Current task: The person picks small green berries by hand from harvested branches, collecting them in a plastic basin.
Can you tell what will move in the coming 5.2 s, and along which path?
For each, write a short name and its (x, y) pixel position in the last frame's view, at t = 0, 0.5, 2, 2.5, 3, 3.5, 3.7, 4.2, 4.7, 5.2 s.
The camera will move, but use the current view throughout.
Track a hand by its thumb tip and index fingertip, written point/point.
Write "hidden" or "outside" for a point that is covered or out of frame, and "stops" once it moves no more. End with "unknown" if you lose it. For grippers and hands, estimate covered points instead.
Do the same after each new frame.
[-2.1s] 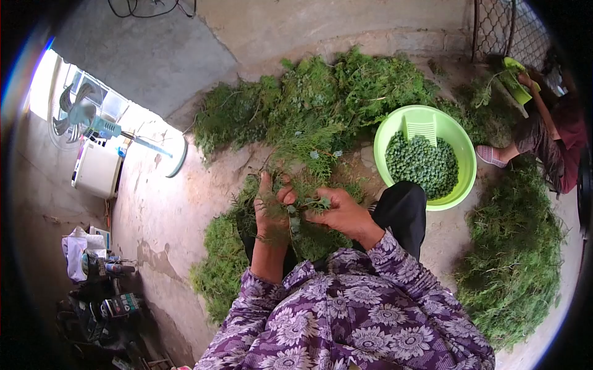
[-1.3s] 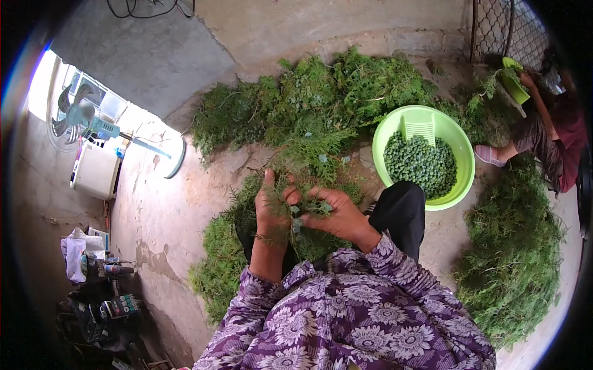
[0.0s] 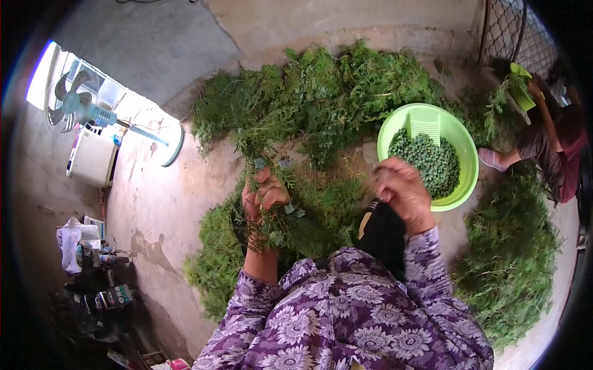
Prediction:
bunch of green cypress sprigs with berries: (267, 180) (284, 182) (242, 170) (294, 175) (275, 186) (240, 181) (230, 181) (227, 184) (240, 164) (240, 155)
left hand: (247, 175)/(256, 176) (256, 183)/(269, 169) (225, 176)/(229, 161) (253, 174)/(272, 169) (235, 198)/(249, 179) (209, 189)/(227, 184) (205, 192)/(218, 187) (207, 189)/(216, 187) (223, 167)/(230, 158) (222, 153)/(231, 150)
right hand: (383, 176)/(380, 169) (303, 223)/(303, 207) (309, 209)/(302, 201) (303, 226)/(307, 208) (333, 232)/(331, 225) (444, 150)/(450, 145) (421, 154)/(426, 152) (359, 188)/(362, 184) (360, 201)/(364, 196) (358, 205)/(360, 199)

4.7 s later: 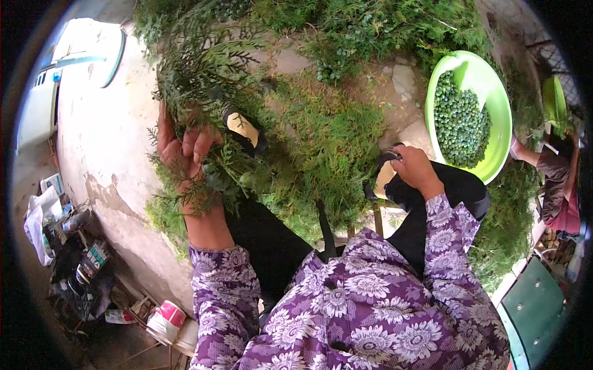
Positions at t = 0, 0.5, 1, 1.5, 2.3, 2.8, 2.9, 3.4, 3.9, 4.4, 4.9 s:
bunch of green cypress sprigs with berries: (199, 106) (198, 84) (220, 65) (285, 49) (244, 31) (238, 40) (256, 50) (277, 43) (272, 36) (336, 9) (347, 4)
left hand: (162, 125)/(176, 95) (156, 88)/(177, 77) (176, 58)/(198, 55) (253, 6)/(279, 18) (189, 40)/(210, 37) (198, 45)/(221, 38) (233, 35)/(264, 39) (295, 25)/(327, 59) (240, 21)/(274, 33) (306, 19)/(327, 35) (313, 0)/(352, 10)
right hand: (394, 163)/(400, 156) (387, 165)/(390, 154) (384, 170)/(388, 161) (377, 181)/(380, 172) (357, 126)/(361, 121) (356, 134)/(358, 131) (348, 132)/(348, 127) (376, 123)/(374, 117) (413, 68)/(411, 62) (372, 2)/outside (325, 24)/(337, 8)

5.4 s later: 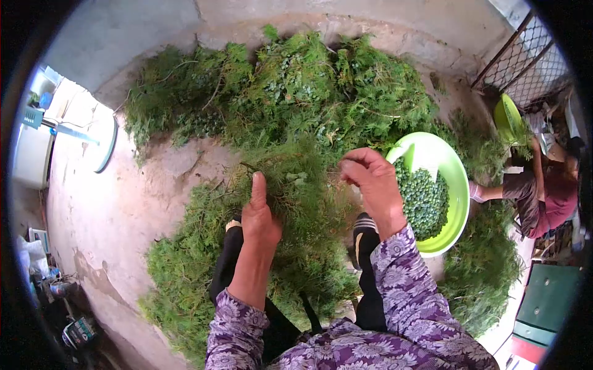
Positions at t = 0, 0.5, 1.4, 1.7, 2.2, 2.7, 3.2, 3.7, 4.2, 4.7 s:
bunch of green cypress sprigs with berries: (295, 185) (295, 185) (294, 185) (293, 191) (290, 190) (277, 184) (279, 190) (274, 189) (276, 190) (286, 191)
left hand: (259, 174)/(273, 172) (279, 180)/(277, 174) (292, 185)/(285, 180) (286, 182)/(280, 177) (269, 177)/(273, 176) (248, 173)/(256, 188) (245, 171)/(257, 179) (241, 170)/(254, 178) (246, 170)/(260, 179) (256, 170)/(269, 176)
right hand: (346, 165)/(345, 158) (310, 203)/(311, 178) (306, 211)/(310, 194) (319, 204)/(317, 198) (336, 210)/(330, 209) (350, 179)/(348, 177) (308, 220)/(307, 200) (308, 234)/(306, 224) (312, 225)/(300, 207) (301, 223)/(304, 207)

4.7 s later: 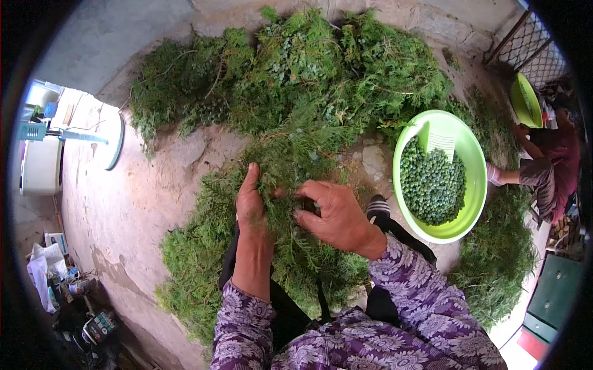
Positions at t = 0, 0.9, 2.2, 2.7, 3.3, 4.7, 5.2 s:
bunch of green cypress sprigs with berries: (285, 180) (286, 183) (258, 190) (260, 191) (240, 183) (292, 160) (291, 170)
left hand: (252, 160)/(267, 165) (258, 166)/(274, 167) (224, 167)/(244, 171) (227, 165)/(244, 166) (207, 169)/(221, 170) (296, 175)/(280, 167) (292, 176)/(290, 181)
right hand: (301, 216)/(304, 198) (299, 213)/(295, 195) (281, 225)/(272, 214) (288, 224)/(285, 220) (408, 142)/(411, 133) (333, 164)/(334, 157) (313, 191)/(308, 179)

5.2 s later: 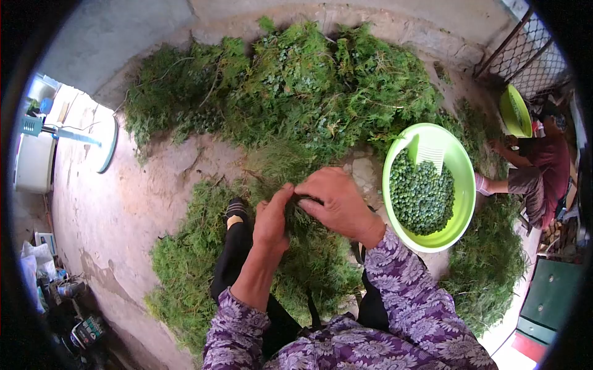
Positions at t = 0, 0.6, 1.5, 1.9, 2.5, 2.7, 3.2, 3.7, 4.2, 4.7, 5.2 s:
bunch of green cypress sprigs with berries: (285, 180) (281, 190) (275, 188) (280, 187) (287, 186) (288, 183) (285, 190) (259, 196) (260, 199) (263, 202) (265, 203)
left hand: (286, 186)/(283, 191) (256, 182)/(267, 180) (250, 184)/(258, 180) (259, 189)/(265, 186) (272, 189)/(279, 181) (275, 185)/(283, 179) (281, 186)/(281, 184) (243, 185)/(252, 181) (226, 191)/(239, 178) (230, 188)/(248, 179) (244, 187)/(254, 184)
right hand: (307, 200)/(302, 190) (315, 192)/(317, 183) (307, 200)/(307, 193) (374, 141)/(370, 151) (315, 199)/(319, 194) (312, 202)/(313, 192) (303, 217)/(306, 213) (295, 219)/(294, 212) (337, 168)/(327, 170) (335, 172)/(325, 171) (326, 187)/(318, 179)

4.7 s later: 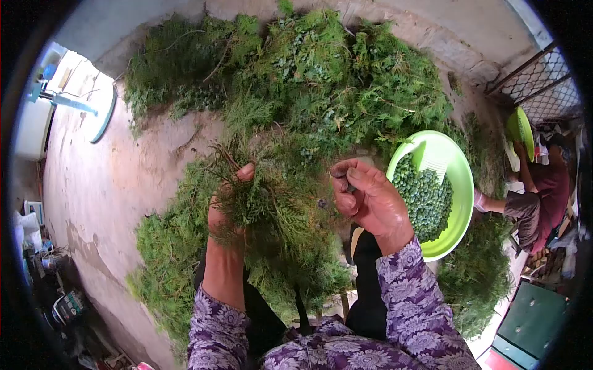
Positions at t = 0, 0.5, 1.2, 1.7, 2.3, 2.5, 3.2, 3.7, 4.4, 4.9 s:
bunch of green cypress sprigs with berries: (264, 194) (266, 196) (271, 210) (276, 208) (276, 204) (277, 201) (278, 202) (269, 196) stops
left hand: (229, 175)/(249, 166) (245, 175)/(255, 172) (259, 187)/(266, 181) (265, 178)/(273, 179) (263, 184)/(269, 179) (270, 182)/(277, 179) (277, 186)/(288, 183) (245, 175)/(259, 175) (242, 171)/(253, 169) (242, 171)/(251, 172)
right hand: (352, 171)/(340, 169) (341, 188)/(332, 178) (304, 229)/(293, 209) (306, 220)/(300, 202) (329, 200)/(326, 192) (304, 219)/(303, 204) (308, 219)/(307, 211) (325, 204)/(324, 213) (349, 186)/(344, 178) (318, 204)/(320, 196)

